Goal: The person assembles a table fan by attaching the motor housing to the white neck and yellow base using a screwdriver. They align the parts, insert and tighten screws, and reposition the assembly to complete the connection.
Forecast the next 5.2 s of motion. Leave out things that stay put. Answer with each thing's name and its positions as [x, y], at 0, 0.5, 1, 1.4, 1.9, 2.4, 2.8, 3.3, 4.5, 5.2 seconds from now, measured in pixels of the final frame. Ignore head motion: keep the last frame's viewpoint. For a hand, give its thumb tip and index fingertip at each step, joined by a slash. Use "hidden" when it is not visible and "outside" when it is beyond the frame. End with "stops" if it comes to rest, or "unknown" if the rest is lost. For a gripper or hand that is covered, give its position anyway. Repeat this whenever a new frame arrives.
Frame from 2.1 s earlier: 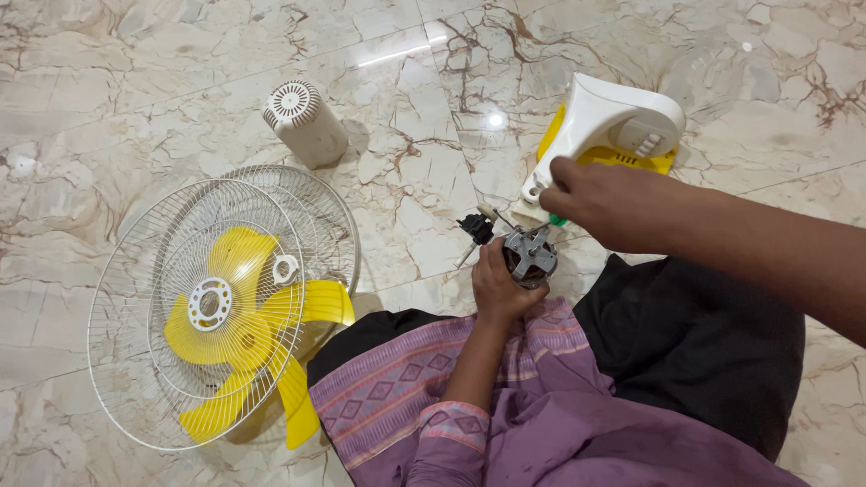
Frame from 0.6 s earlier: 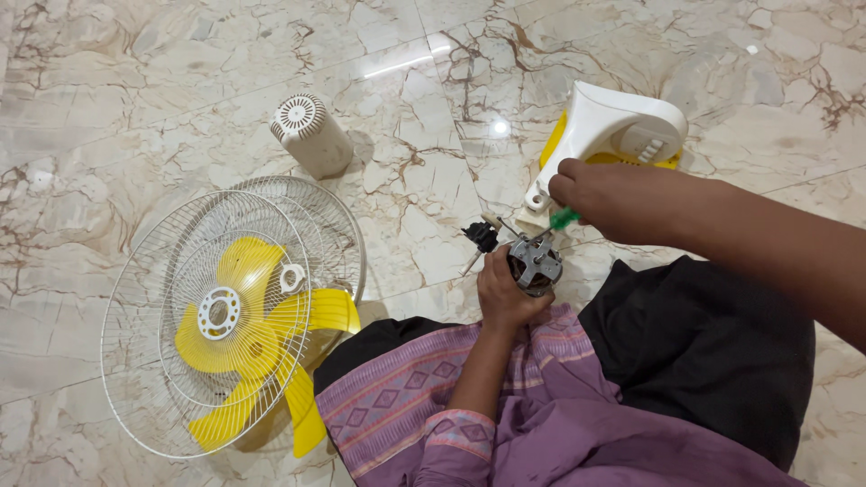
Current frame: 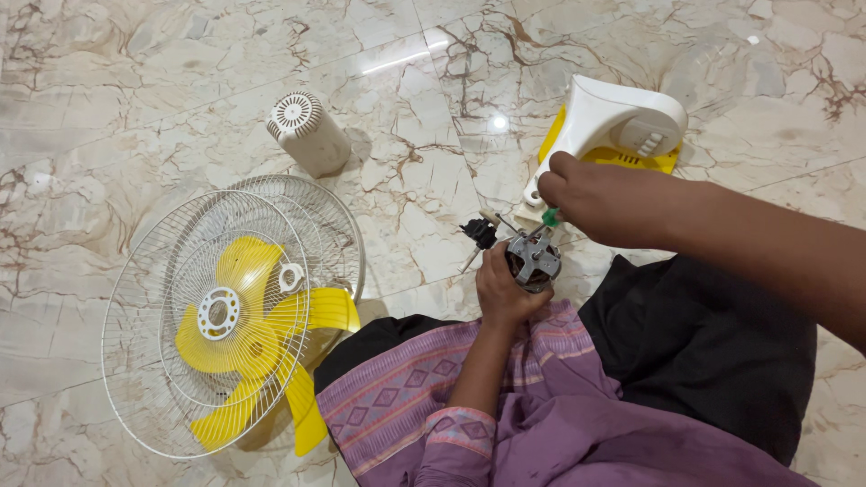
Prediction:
green-handled screwdriver: [548, 219] [555, 217] [558, 236] [552, 237] [561, 238] [570, 239] [552, 248] [544, 250] hidden [558, 229]
right hand: [563, 213]/[552, 197] [578, 218]/[551, 185] [572, 231]/[576, 221] [567, 246]/[572, 225] [574, 243]/[579, 243] [570, 234]/[592, 251] [587, 247]/[573, 239] [579, 256]/[572, 246] [570, 239]/[565, 234] [546, 240]/[556, 215]

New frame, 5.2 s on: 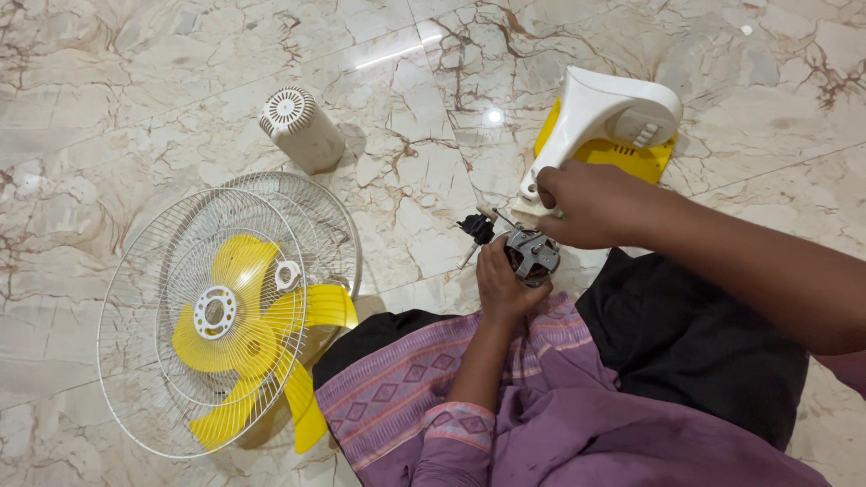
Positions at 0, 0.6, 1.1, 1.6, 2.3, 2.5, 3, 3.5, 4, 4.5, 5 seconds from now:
green-handled screwdriver: [556, 216] [540, 218] [546, 227] [549, 231] [547, 228] [549, 227] [555, 232] [549, 238] [545, 234] [549, 235] [542, 234]
right hand: [545, 228]/[554, 203] [520, 220]/[556, 209] [548, 234]/[552, 201] [565, 236]/[545, 199] [566, 239]/[551, 221] [555, 234]/[557, 209] [560, 240]/[560, 209] [550, 219]/[578, 227] [543, 246]/[550, 220] [552, 248]/[551, 206] [519, 229]/[554, 226]

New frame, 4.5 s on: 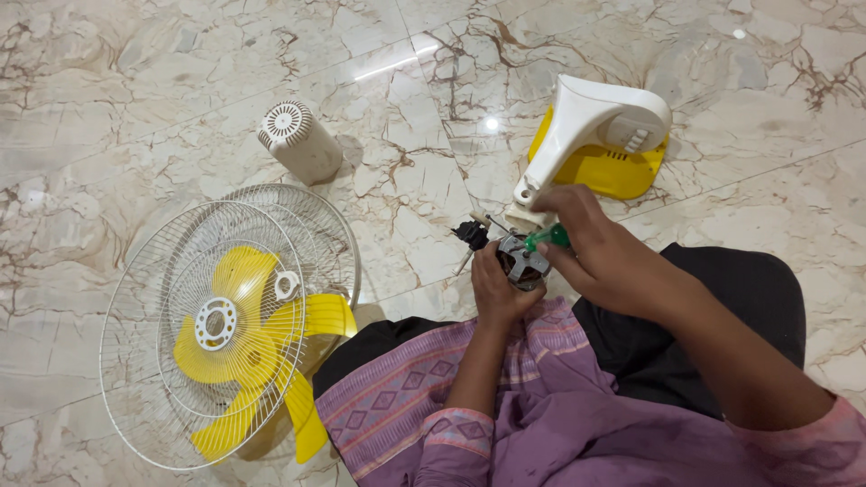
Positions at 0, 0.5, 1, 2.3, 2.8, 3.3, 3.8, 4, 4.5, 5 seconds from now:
green-handled screwdriver: [537, 239] [532, 238] [527, 236] hidden [555, 250] [630, 236] [616, 251] stops
left hand: [540, 279]/[497, 242] [539, 280]/[497, 242] [527, 273]/[478, 240] [536, 281]/[496, 244] [535, 286]/[492, 249] [541, 276]/[494, 242] [530, 260]/[484, 228] [531, 256]/[487, 224] [500, 263]/[493, 222] [472, 248]/[475, 210]
right hand: [541, 251]/[539, 210] [509, 234]/[543, 230] [529, 225]/[559, 217] [529, 252]/[534, 243] [575, 237]/[594, 246] [650, 239]/[645, 233] [651, 241]/[629, 237] [639, 241]/[627, 237] [606, 231]/[606, 219] [678, 207]/[682, 201]

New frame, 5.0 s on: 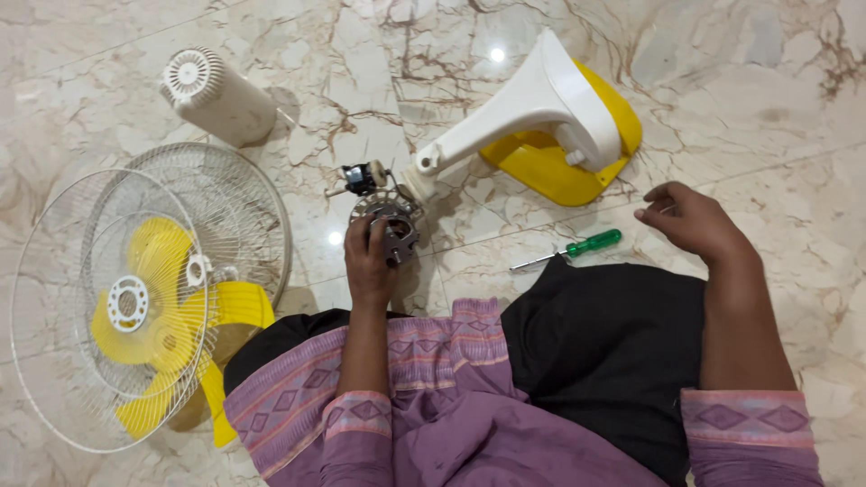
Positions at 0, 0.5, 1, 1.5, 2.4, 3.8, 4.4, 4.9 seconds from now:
white fan neck with motor: [497, 119] [491, 114] [491, 114] [491, 114] [491, 114] [492, 100] [475, 68] [489, 119]
left hand: [387, 252]/[382, 217] [459, 279]/[470, 257] [546, 306]/[570, 284] [485, 322]/[478, 301] [482, 341]/[465, 343] [396, 247]/[356, 199] [362, 237]/[317, 186] [402, 265]/[364, 223]
right hand: [639, 216]/[650, 203] [600, 277]/[599, 253] [589, 282]/[599, 253] [616, 271]/[612, 254] [709, 261]/[704, 227] [558, 118]/[584, 97] [559, 99]/[583, 73] [563, 131]/[589, 97]

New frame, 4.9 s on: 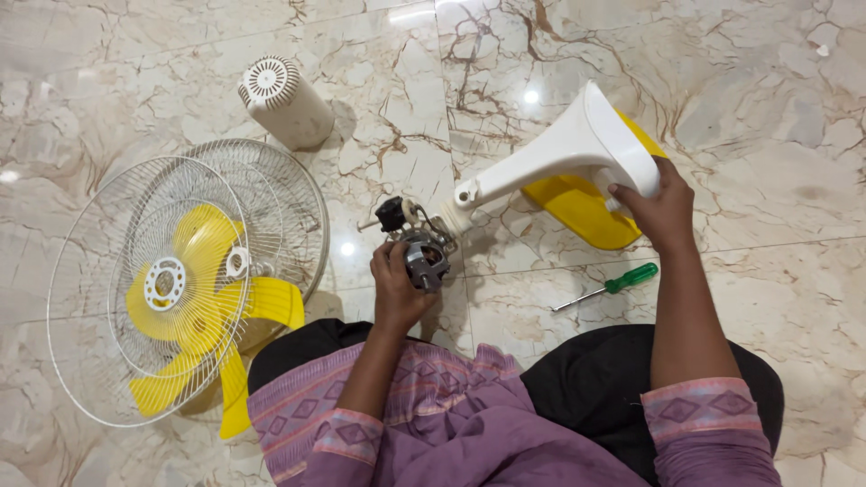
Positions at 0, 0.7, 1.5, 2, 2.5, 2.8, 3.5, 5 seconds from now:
white fan neck with motor: [537, 161] [513, 153] [517, 147] [522, 146] [521, 148] [517, 148] [527, 141] [545, 162]
yellow fan base: [591, 200] [591, 200] [579, 189] [561, 210] [573, 233] [561, 228] [634, 133] [613, 214]
left hand: [433, 289]/[406, 243] [441, 296]/[402, 245] [571, 226]/[574, 205] [562, 268]/[571, 220] [556, 301]/[545, 234] [554, 294]/[539, 234] [613, 194]/[617, 170] [521, 324]/[515, 312]
right hand: [613, 187]/[642, 159] [612, 183]/[639, 139] [623, 180]/[646, 127] [627, 174]/[650, 124] [630, 172]/[651, 122] [630, 173]/[651, 123] [634, 175]/[654, 121] [630, 195]/[665, 154]

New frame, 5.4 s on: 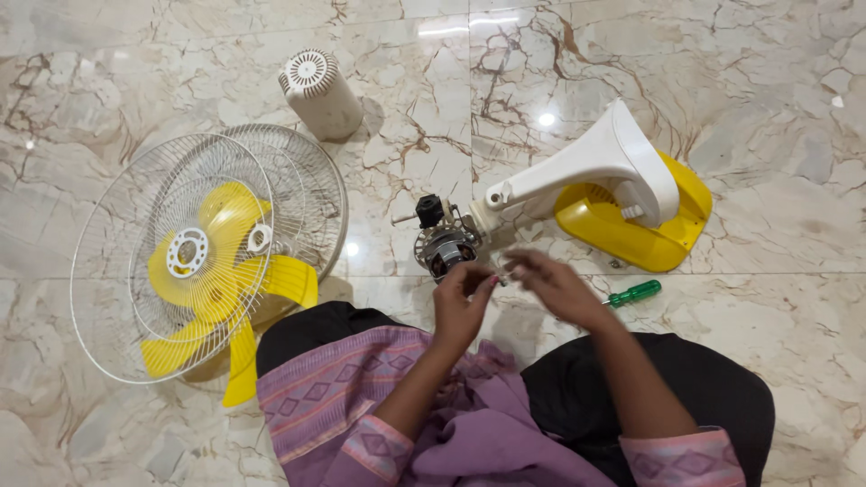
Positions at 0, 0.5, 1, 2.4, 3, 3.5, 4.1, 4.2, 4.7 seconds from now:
white fan neck with motor: [562, 168] [547, 169] [554, 187] [548, 175] [550, 174] [551, 182] [555, 194] [557, 196] [566, 212]
small metal bolt: [497, 276] [516, 263] hidden hidden hidden hidden hidden hidden hidden
left hand: [493, 280]/[489, 273] [459, 282]/[445, 236] [459, 315]/[471, 292] [461, 303]/[462, 276] [456, 288]/[458, 272] [452, 300]/[441, 270] [469, 295]/[438, 265] [475, 285]/[451, 254] [472, 252]/[463, 212]
right hand: [519, 273]/[510, 259] [514, 270]/[514, 261] [510, 244]/[515, 234] [495, 216]/[496, 208] [538, 198]/[535, 209] [546, 189]/[550, 195] [544, 193]/[558, 193] [545, 195]/[561, 195] [556, 215]/[566, 211]

